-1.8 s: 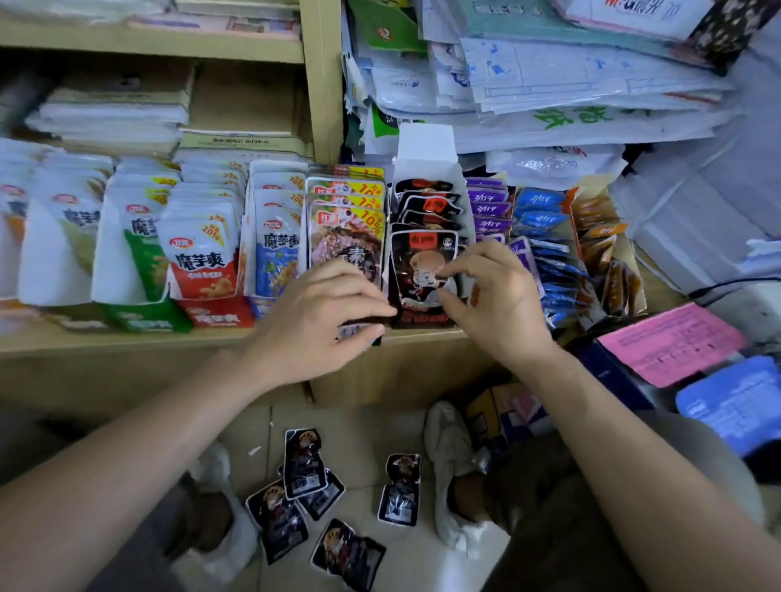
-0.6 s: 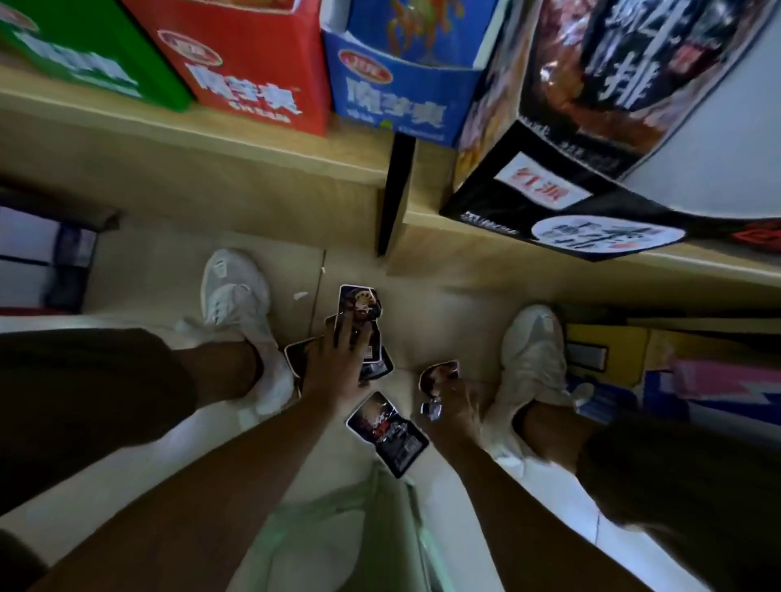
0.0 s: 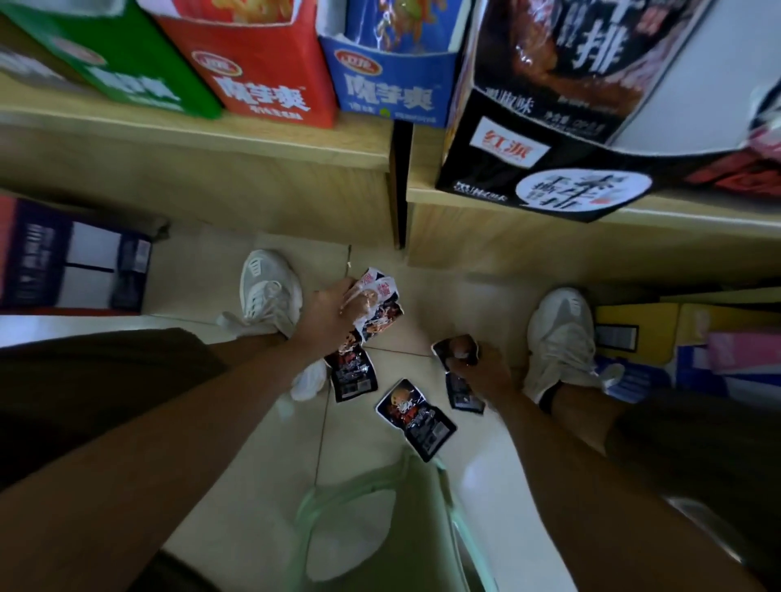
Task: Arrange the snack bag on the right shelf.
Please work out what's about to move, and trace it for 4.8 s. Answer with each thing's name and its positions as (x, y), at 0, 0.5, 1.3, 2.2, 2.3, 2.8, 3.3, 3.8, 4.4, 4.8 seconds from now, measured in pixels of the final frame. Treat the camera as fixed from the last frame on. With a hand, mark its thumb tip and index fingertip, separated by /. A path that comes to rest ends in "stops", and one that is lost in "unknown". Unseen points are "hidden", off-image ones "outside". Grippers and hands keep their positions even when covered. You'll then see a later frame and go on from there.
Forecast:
pair of black lotus-root snack bags: (372, 305) (335, 328) (372, 374) hidden hidden hidden hidden hidden outside outside
black lotus-root snack bag: (460, 372) (411, 421) (565, 385) hidden hidden hidden hidden hidden hidden hidden
black lotus-root snack bag: (416, 419) (404, 429) (551, 397) hidden hidden hidden hidden hidden hidden hidden
left hand: (365, 293)/(362, 299) (324, 318)/(324, 319) (342, 331)/(332, 333) unknown
right hand: (447, 365)/(461, 359) (404, 437)/(426, 391) (535, 388)/(559, 358) unknown

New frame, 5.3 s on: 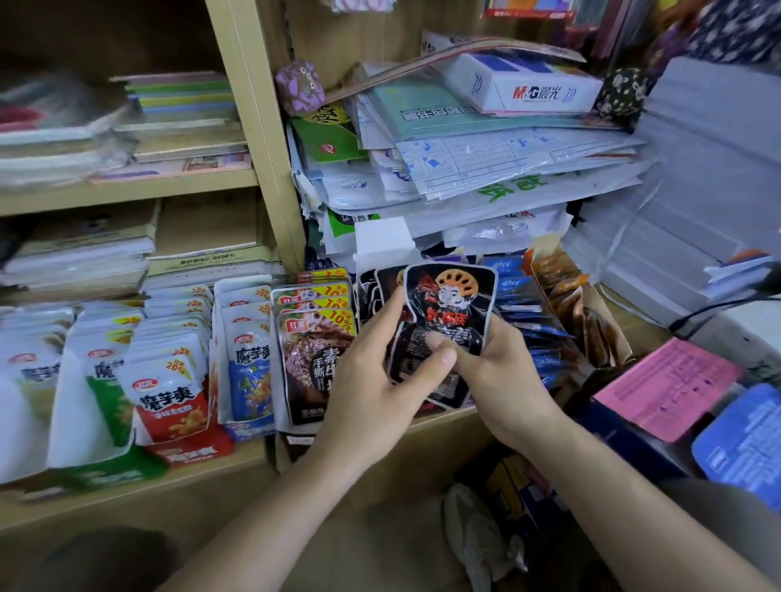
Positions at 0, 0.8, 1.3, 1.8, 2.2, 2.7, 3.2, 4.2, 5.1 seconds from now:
black lotus-root snack bag: (442, 330) (383, 335) (333, 316) (319, 312) (334, 320) (431, 333) (443, 324) (423, 373) (419, 380)
black lotus-root snack bag: (393, 311) (429, 351) (447, 311) (409, 363) (411, 363) (398, 393) (406, 379) (413, 335) (412, 337)
left hand: (454, 353)/(409, 281) (390, 318)/(392, 308) (333, 308)/(330, 296) (288, 302)/(308, 293) (319, 311)/(324, 294) (414, 352)/(389, 300) (391, 351)/(385, 339) (376, 326)/(388, 310) (387, 328)/(403, 323)
right hand: (432, 338)/(427, 314) (423, 332)/(438, 300) (464, 321)/(465, 298) (422, 368)/(423, 323) (424, 356)/(422, 315) (433, 356)/(426, 346) (452, 349)/(455, 337) (427, 384)/(432, 370) (428, 382)/(426, 338)

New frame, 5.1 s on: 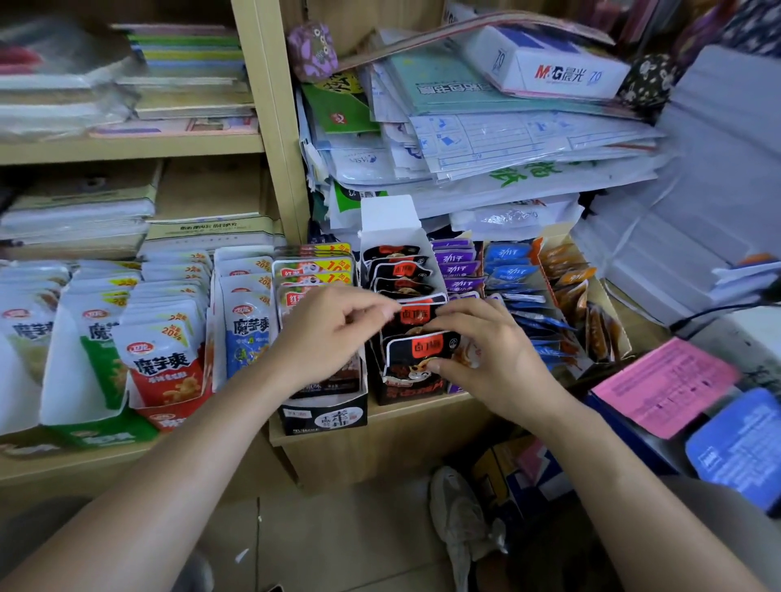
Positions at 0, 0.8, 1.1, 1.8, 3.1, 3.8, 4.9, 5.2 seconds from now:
black lotus-root snack bag: (415, 317) (404, 313) (407, 308) (403, 316) (407, 319) (399, 317) (398, 330) (402, 344)
left hand: (389, 307)/(406, 303) (393, 287)/(394, 286) (393, 284)/(396, 281) (388, 295)/(397, 282) (395, 289)/(388, 287) (385, 266)/(376, 268) (396, 304)/(395, 286) (395, 340)/(397, 324)
right hand: (427, 364)/(428, 320) (409, 363)/(406, 329) (409, 352)/(409, 310) (406, 361)/(409, 314) (413, 372)/(410, 310) (412, 358)/(409, 294) (417, 371)/(416, 328) (426, 381)/(422, 349)

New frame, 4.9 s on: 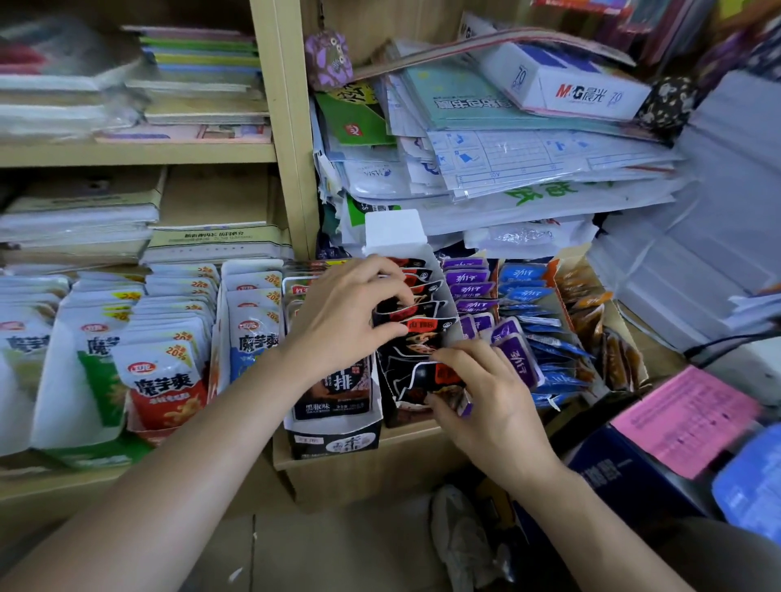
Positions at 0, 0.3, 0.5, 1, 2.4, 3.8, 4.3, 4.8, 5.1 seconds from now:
left hand: (411, 327)/(410, 308) (408, 364)/(410, 347) (408, 353)/(406, 345) (407, 327)/(400, 321) (405, 352)/(400, 345) (412, 325)/(431, 310) (403, 303)/(410, 287) (406, 298)/(404, 284) (405, 303)/(405, 294)
right hand: (431, 399)/(432, 353) (440, 409)/(438, 375) (441, 410)/(438, 375) (438, 398)/(436, 346) (436, 391)/(443, 369) (426, 385)/(426, 351) (428, 385)/(429, 350) (422, 370)/(430, 313) (422, 372)/(426, 319)

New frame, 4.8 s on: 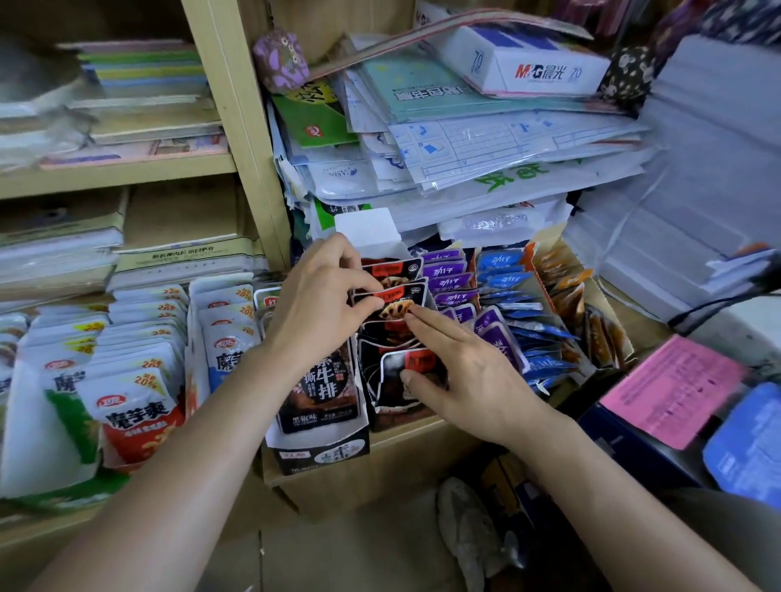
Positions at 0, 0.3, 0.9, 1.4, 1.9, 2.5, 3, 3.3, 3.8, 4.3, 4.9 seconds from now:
black lotus-root snack bag: (406, 376) (406, 378) (407, 384) (411, 390) (416, 389) (412, 399) (405, 381) (406, 390) (407, 389) stops
black lotus-root snack bag: (390, 345) (392, 344) (395, 351) (395, 355) (404, 350) (399, 361) (402, 339) (399, 348) (395, 358) stops
left hand: (382, 299)/(378, 284) (382, 304)/(380, 295) (385, 325)/(387, 310) (374, 326)/(376, 327) (373, 346)/(384, 345) (393, 334)/(394, 331) (395, 330)/(378, 332) (372, 318)/(378, 320) (350, 309)/(349, 313) (352, 315)/(353, 320) (385, 341)/(379, 337)
right hand: (404, 371)/(407, 311) (403, 372)/(404, 318) (421, 326)/(418, 320) (424, 360)/(424, 359) (420, 378)/(417, 359) (429, 392)/(422, 377) (422, 371)/(423, 341) (418, 369)/(426, 338) (408, 397)/(414, 355) (418, 306)/(417, 276) (429, 299)/(447, 304)

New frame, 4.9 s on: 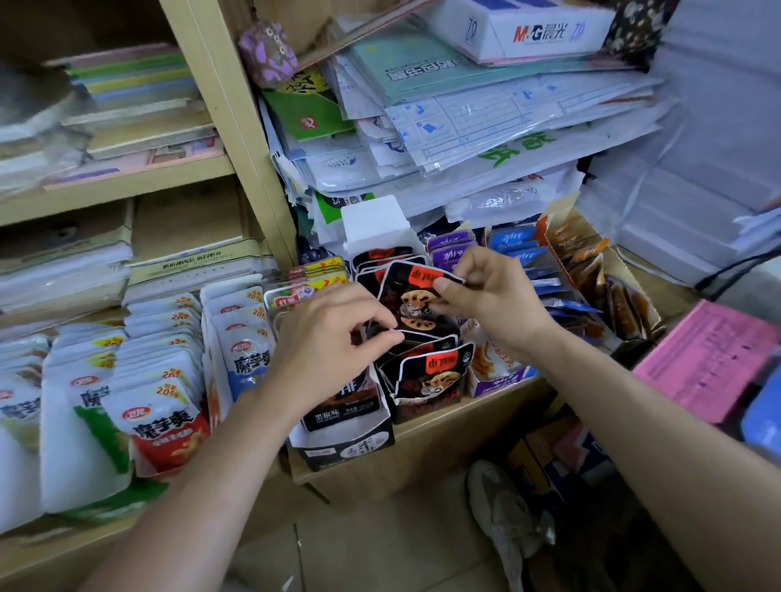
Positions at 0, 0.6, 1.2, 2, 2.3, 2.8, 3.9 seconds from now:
black lotus-root snack bag: (432, 373) (432, 373) (427, 391) (426, 379) stops
left hand: (400, 331)/(394, 328) (395, 339)/(405, 324) (409, 343)/(421, 329) (403, 312)/(391, 310) (398, 324)/(386, 323) (394, 330)/(387, 329) (399, 326)/(391, 298)
right hand: (442, 284)/(460, 289) (427, 300)/(433, 295) (452, 387)/(444, 372) (451, 373)/(433, 344) (457, 300)/(460, 287) (433, 287)/(442, 291) (432, 282)/(415, 278)

